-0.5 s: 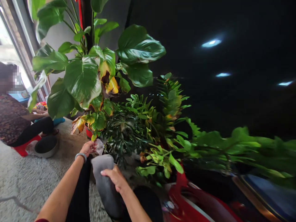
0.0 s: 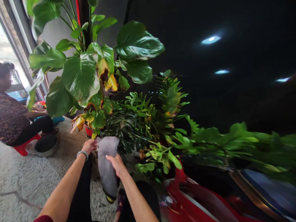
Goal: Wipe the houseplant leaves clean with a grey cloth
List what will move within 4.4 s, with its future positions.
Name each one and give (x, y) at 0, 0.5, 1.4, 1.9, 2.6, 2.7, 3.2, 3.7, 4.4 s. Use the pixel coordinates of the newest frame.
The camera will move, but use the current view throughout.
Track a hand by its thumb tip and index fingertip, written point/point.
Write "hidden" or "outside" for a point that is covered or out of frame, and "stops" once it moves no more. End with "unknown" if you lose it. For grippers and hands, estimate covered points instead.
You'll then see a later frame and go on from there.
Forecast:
grey cloth with yellow-green trim: (108, 166) (109, 147) (120, 184) (124, 177) (125, 186) (134, 172) (126, 179) (118, 185) (133, 185)
left hand: (96, 140)/(95, 141) (96, 140)/(96, 141) (95, 139)/(94, 140) (96, 139)/(95, 140) (105, 145)/(105, 145) (107, 144)/(108, 145) (113, 151)/(114, 147) (116, 151)/(116, 149) (107, 147)/(105, 149)
right hand: (106, 157)/(105, 155) (108, 142)/(108, 141) (128, 167)/(128, 167) (128, 164)/(127, 166) (128, 172)/(128, 172) (138, 162)/(138, 159) unknown

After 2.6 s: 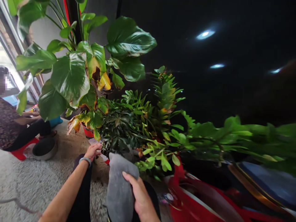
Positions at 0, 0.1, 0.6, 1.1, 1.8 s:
grey cloth with yellow-green trim: (121, 187) (130, 172) (122, 179) (114, 186) (129, 185)
left hand: (102, 145)/(102, 146) (104, 144)/(105, 145) (110, 151)/(111, 146) (113, 151)/(113, 149) (104, 147)/(102, 150)
right hand: (124, 172)/(124, 172) (133, 161)/(133, 158) unknown

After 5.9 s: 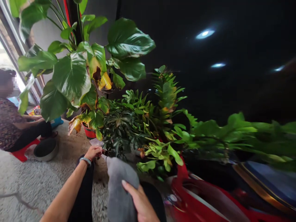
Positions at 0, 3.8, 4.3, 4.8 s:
grey cloth with yellow-green trim: (122, 189) (143, 150) (151, 158) (135, 181)
left hand: (104, 149)/(103, 152) (105, 150)/(104, 142) (112, 150)/(111, 153) (109, 148)/(110, 145)
right hand: (124, 176)/(125, 176) (144, 148)/(143, 146) (154, 150)/(154, 147) (138, 170)/(139, 169)

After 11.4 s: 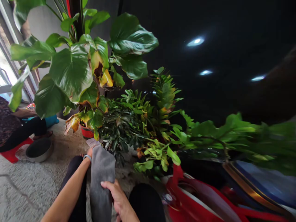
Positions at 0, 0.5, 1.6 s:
grey cloth with yellow-green trim: (102, 183) (145, 165) (130, 187)
right hand: (103, 184)/(104, 180) (147, 163)/(148, 159) (136, 167)/(134, 166)

